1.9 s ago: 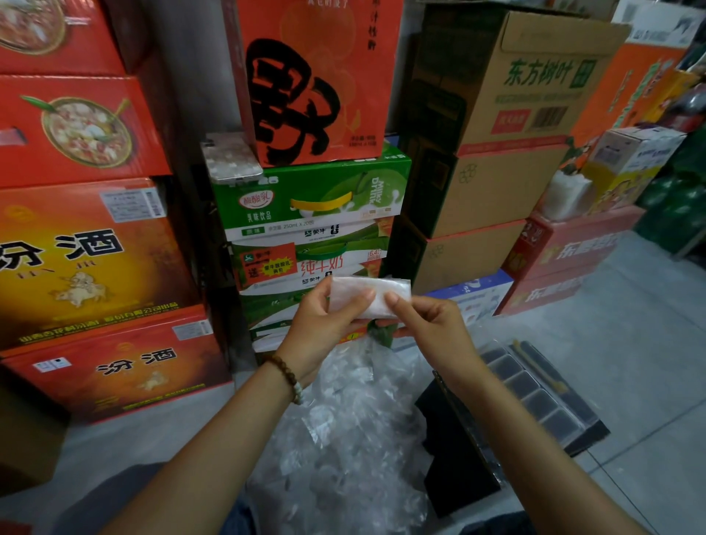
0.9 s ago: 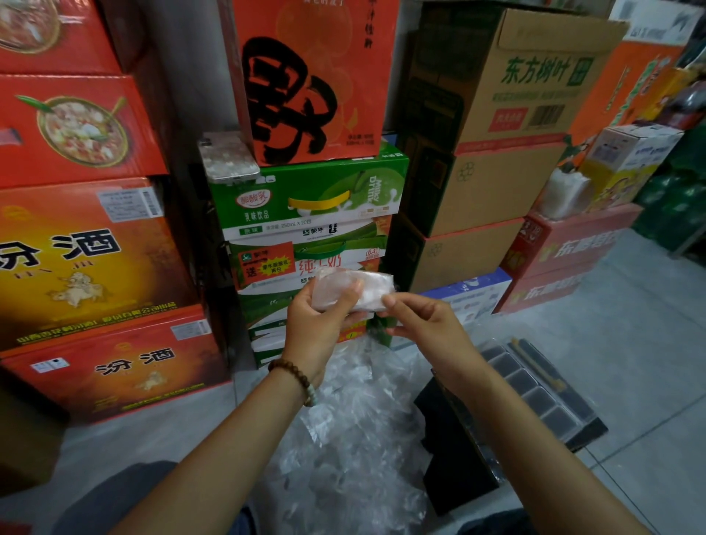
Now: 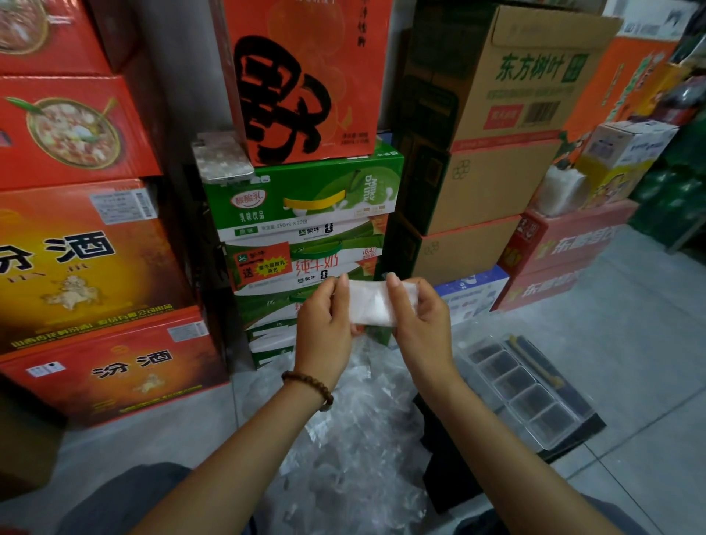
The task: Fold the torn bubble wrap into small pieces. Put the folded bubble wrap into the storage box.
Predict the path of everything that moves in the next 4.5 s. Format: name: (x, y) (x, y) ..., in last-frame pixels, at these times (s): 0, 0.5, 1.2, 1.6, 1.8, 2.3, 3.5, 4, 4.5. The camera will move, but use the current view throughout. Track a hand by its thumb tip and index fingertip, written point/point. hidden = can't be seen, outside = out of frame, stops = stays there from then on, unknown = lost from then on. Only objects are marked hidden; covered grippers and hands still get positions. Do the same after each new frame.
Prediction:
small folded translucent plastic wrap: (374, 302) (374, 300) (376, 302) (368, 303) (373, 300) (373, 300) (376, 300) (379, 288) (413, 280)
left hand: (343, 276)/(358, 297) (343, 267)/(351, 287) (366, 296)/(369, 299) (356, 292)/(342, 284) (358, 294)/(357, 286) (366, 309)/(364, 287) (365, 289)/(364, 294) (367, 287)/(372, 286) (398, 280)/(405, 281)
right hand: (388, 276)/(384, 297) (405, 271)/(395, 294) (392, 284)/(383, 297) (381, 296)/(397, 289) (388, 290)/(398, 287) (380, 308)/(380, 286) (377, 305)/(376, 299) (386, 294)/(377, 283) (428, 288)/(414, 281)

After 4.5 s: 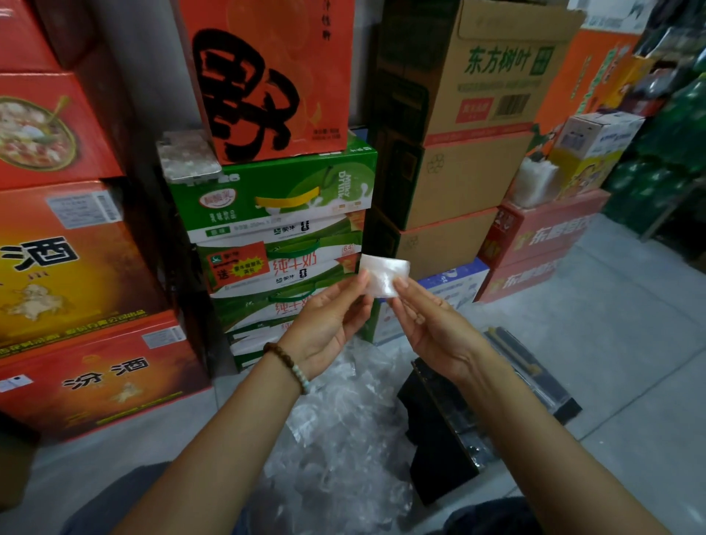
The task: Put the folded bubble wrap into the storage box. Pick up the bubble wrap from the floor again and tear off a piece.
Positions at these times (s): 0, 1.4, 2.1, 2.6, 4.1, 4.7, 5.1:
small folded translucent plastic wrap: (383, 275) (446, 324) (445, 330) hidden hidden hidden hidden
translucent plastic wrap sheet: hidden hidden hidden hidden (348, 350) (368, 360) (332, 343)
left hand: (367, 276)/(375, 276) (440, 323)/(438, 320) (442, 325)/(439, 330) (409, 327)/(407, 327) (321, 301)/(313, 307) (352, 321)/(353, 325) (327, 275)/(330, 274)
right hand: (397, 282)/(384, 275) (457, 319)/(455, 318) (452, 324)/(451, 321) (437, 313)/(435, 309) (379, 316)/(377, 330) (376, 303)/(369, 299) (392, 284)/(382, 288)

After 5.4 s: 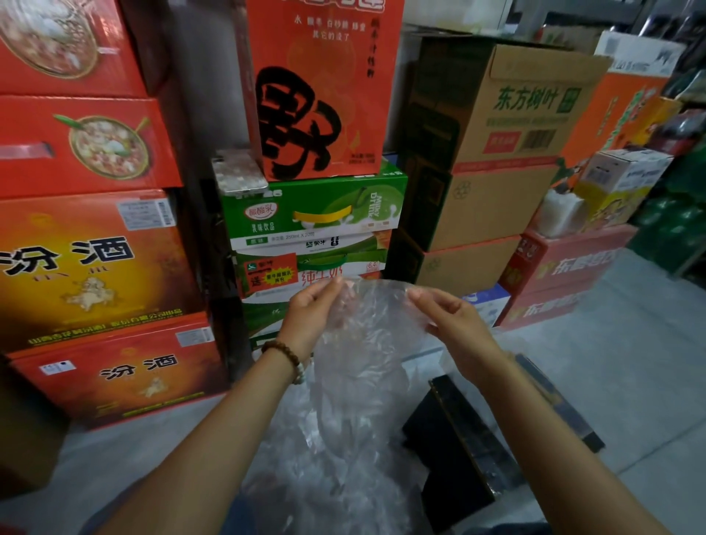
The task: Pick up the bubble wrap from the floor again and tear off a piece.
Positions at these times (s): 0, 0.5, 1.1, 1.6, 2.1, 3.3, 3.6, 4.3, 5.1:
translucent plastic wrap sheet: (364, 353) (381, 354) (359, 358) (347, 341) (330, 331) (346, 340) (358, 350) (319, 316) (345, 330)
left hand: (340, 277)/(351, 280) (339, 271)/(336, 273) (328, 274)/(333, 286) (307, 261)/(306, 263) (281, 258)/(281, 259) (339, 276)/(340, 309) (326, 283)/(336, 302) (270, 274)/(276, 292) (272, 272)/(280, 285)
right hand: (412, 293)/(402, 292) (422, 277)/(415, 298) (386, 325)/(386, 337) (398, 316)/(402, 324) (389, 331)/(389, 319) (369, 326)/(367, 315) (384, 302)/(376, 315) (361, 363)/(362, 364) (417, 327)/(434, 351)

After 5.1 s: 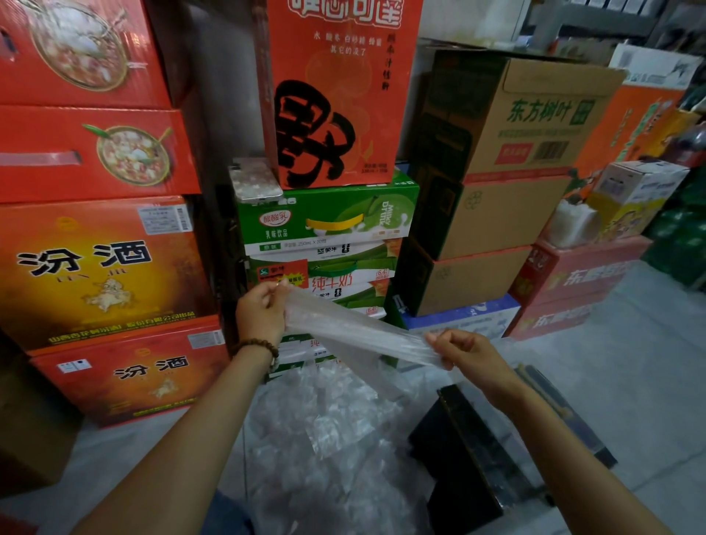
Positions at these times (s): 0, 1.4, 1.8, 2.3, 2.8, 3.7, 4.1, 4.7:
translucent plastic wrap sheet: (355, 336) (372, 371) (364, 363) (370, 359) (384, 353) (374, 354) (379, 353) (385, 341)
left hand: (285, 278)/(292, 291) (332, 284)/(341, 291) (320, 273)/(324, 295) (329, 273)/(323, 261) (371, 293)/(381, 286) (354, 283)/(366, 282) (372, 299)/(378, 302) (380, 313)/(379, 317)
right hand: (427, 336)/(443, 360) (402, 299)/(392, 309) (414, 280)/(404, 312) (414, 291)/(389, 291) (397, 281)/(370, 280) (395, 290)/(385, 297) (400, 285)/(387, 288) (419, 276)/(405, 285)

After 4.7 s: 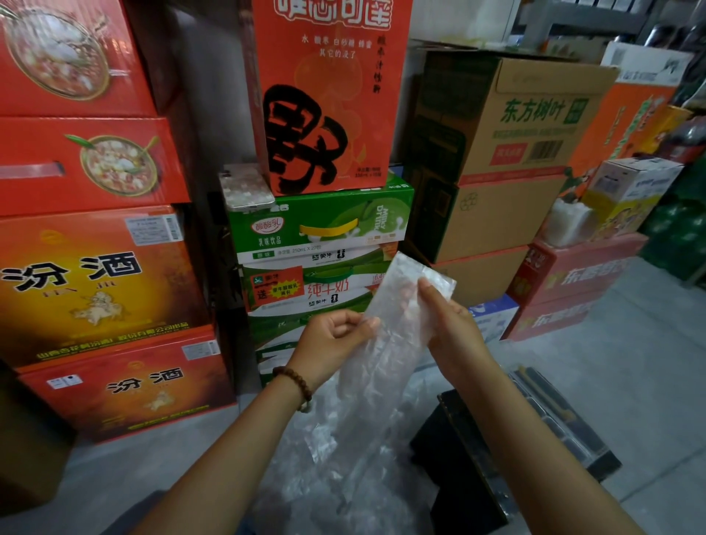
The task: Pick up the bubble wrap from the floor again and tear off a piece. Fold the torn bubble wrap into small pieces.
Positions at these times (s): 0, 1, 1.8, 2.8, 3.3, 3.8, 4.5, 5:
translucent plastic wrap sheet: (383, 351) (417, 315) (368, 328) (379, 344) (377, 349) (377, 350) (380, 339) (379, 343)
left hand: (377, 322)/(376, 327) (352, 315)/(353, 316) (348, 303)/(354, 304) (356, 314)/(357, 304) (353, 315)/(355, 310) (353, 312)/(353, 311) (360, 313)/(367, 315) (359, 295)/(364, 299)
right hand: (416, 283)/(402, 292) (466, 272)/(451, 271) (390, 313)/(388, 300) (401, 312)/(398, 298) (400, 316)/(396, 303) (399, 314)/(397, 308) (409, 288)/(402, 303) (395, 294)/(388, 301)

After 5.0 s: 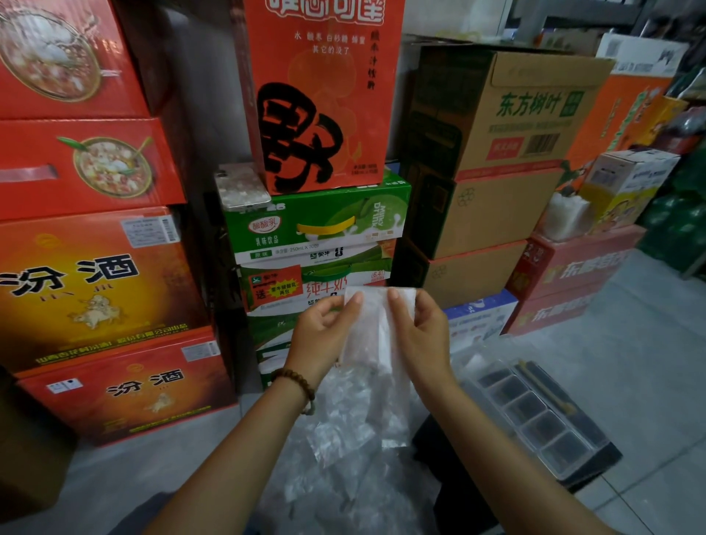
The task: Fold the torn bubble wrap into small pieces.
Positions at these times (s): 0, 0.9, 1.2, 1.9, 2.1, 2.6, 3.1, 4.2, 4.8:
translucent plastic wrap sheet: (378, 340) (375, 341) (376, 331) (374, 305) (376, 304) (389, 332) (365, 338) (346, 315) (352, 315)
left hand: (358, 292)/(362, 296) (355, 295)/(361, 315) (339, 283)/(345, 314) (349, 298)/(348, 314) (343, 296)/(346, 309) (370, 322)/(377, 303) (356, 304)/(360, 315) (356, 319)/(349, 305) (371, 324)/(360, 303)
right hand: (393, 291)/(386, 298) (400, 287)/(383, 313) (414, 284)/(399, 315) (377, 313)/(369, 307) (382, 309)/(373, 306) (385, 307)/(362, 309) (376, 325)/(374, 331) (388, 307)/(385, 316) (375, 319)/(373, 323)

